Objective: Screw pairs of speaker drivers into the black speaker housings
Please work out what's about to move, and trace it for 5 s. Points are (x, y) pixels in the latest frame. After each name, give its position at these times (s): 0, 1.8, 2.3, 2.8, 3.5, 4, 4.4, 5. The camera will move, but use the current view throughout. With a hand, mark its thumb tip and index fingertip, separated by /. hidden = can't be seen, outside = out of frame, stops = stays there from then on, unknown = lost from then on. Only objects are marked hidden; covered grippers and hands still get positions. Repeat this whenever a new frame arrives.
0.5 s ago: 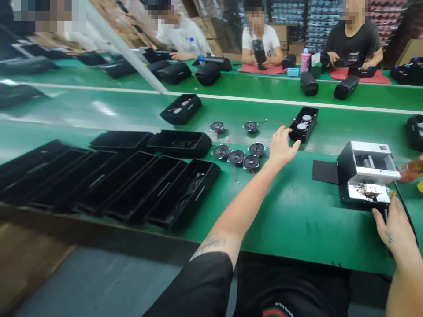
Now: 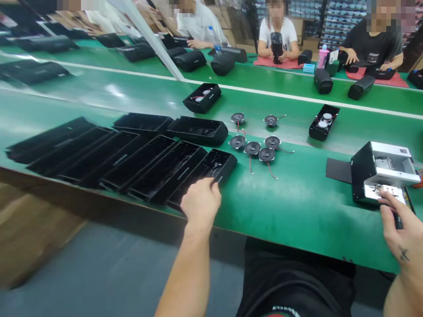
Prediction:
black speaker housing: (206, 175) (304, 208) stops
speaker driver with red wire: (238, 118) hidden (241, 110) (282, 196) (296, 207) stops
speaker driver with red wire: (271, 121) (316, 119) (332, 169) (325, 206) (319, 207) stops
left hand: (217, 182)/(217, 178) (266, 113)/(259, 109) (251, 110)/(241, 102) (281, 199)/(283, 186) (293, 213)/(295, 204) (294, 215)/(297, 204) stops
right hand: (384, 207)/(382, 191) (310, 119)/(314, 118) (335, 165)/(328, 161) (326, 216)/(324, 196) (318, 216)/(313, 200) stops

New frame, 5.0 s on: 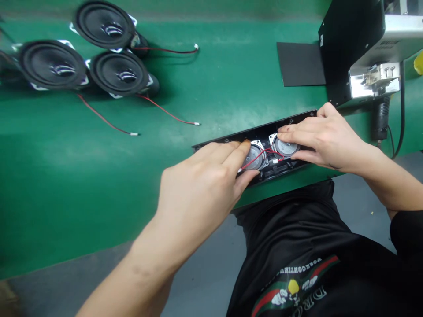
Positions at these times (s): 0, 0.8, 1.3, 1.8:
black speaker housing: (262, 155) (262, 149) (261, 147) (289, 137)
black electric screwdriver with yellow bands: (379, 117) (379, 117) (385, 102) outside
speaker driver with red wire: (253, 157) (264, 145) stops
left hand: (256, 169)/(254, 148) (278, 165)/(283, 141) (272, 162)/(283, 141) (298, 153)/(305, 135)
right hand: (286, 155)/(274, 136) (374, 119)/(385, 106) (375, 105)/(379, 96) unknown

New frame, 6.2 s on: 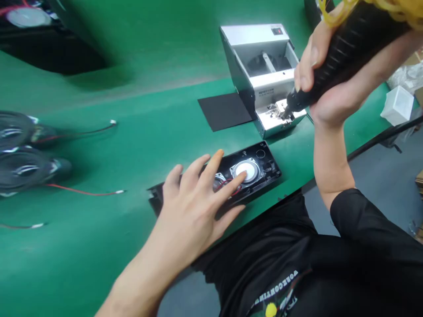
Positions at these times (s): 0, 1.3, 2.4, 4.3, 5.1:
black speaker housing: (218, 182) (231, 183) (230, 182) (226, 190) (225, 188)
black electric screwdriver with yellow bands: hidden (156, 95) (164, 85) hidden (154, 114)
left hand: (239, 197)/(243, 175) (235, 203)/(246, 175) (235, 202)/(246, 173) (214, 198)/(217, 177) (219, 195)/(222, 179)

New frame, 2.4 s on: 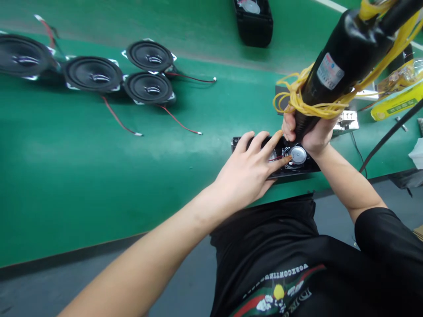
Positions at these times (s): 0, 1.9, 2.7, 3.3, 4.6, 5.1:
black electric screwdriver with yellow bands: (334, 75) outside (318, 88) (307, 83) outside outside
left hand: (274, 177)/(292, 157) (262, 166)/(267, 151) (269, 165)/(271, 154) (267, 164)/(270, 154) (258, 173)/(270, 153) (257, 174)/(277, 152)

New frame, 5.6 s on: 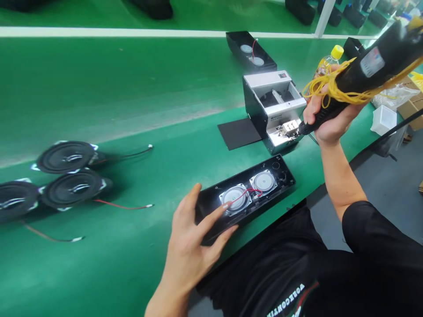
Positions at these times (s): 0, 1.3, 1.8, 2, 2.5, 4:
black speaker housing: (241, 197) (248, 190) (255, 187) (254, 188) (255, 187) (246, 193)
black electric screwdriver with yellow bands: (357, 77) (130, 147) (140, 148) (143, 147) (130, 154) (349, 69)
left hand: (224, 219)/(231, 200) (239, 203)/(196, 179) (242, 204)/(213, 184) (241, 204)/(214, 187) (240, 204)/(212, 186) (234, 200)/(221, 175)

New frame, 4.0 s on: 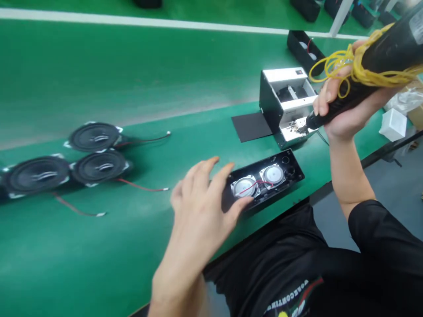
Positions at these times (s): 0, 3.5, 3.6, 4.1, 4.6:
black electric screwdriver with yellow bands: (373, 69) (338, 156) (338, 161) (333, 159) (372, 72)
left hand: (245, 190)/(235, 166) (270, 200)/(277, 180) (271, 201)/(277, 182) (267, 199)/(274, 181) (262, 193)/(269, 180)
right hand: (411, 58)/(345, 68) (320, 161)/(309, 157) (321, 166)/(310, 163) (332, 160)/(306, 154) (379, 86)/(336, 78)

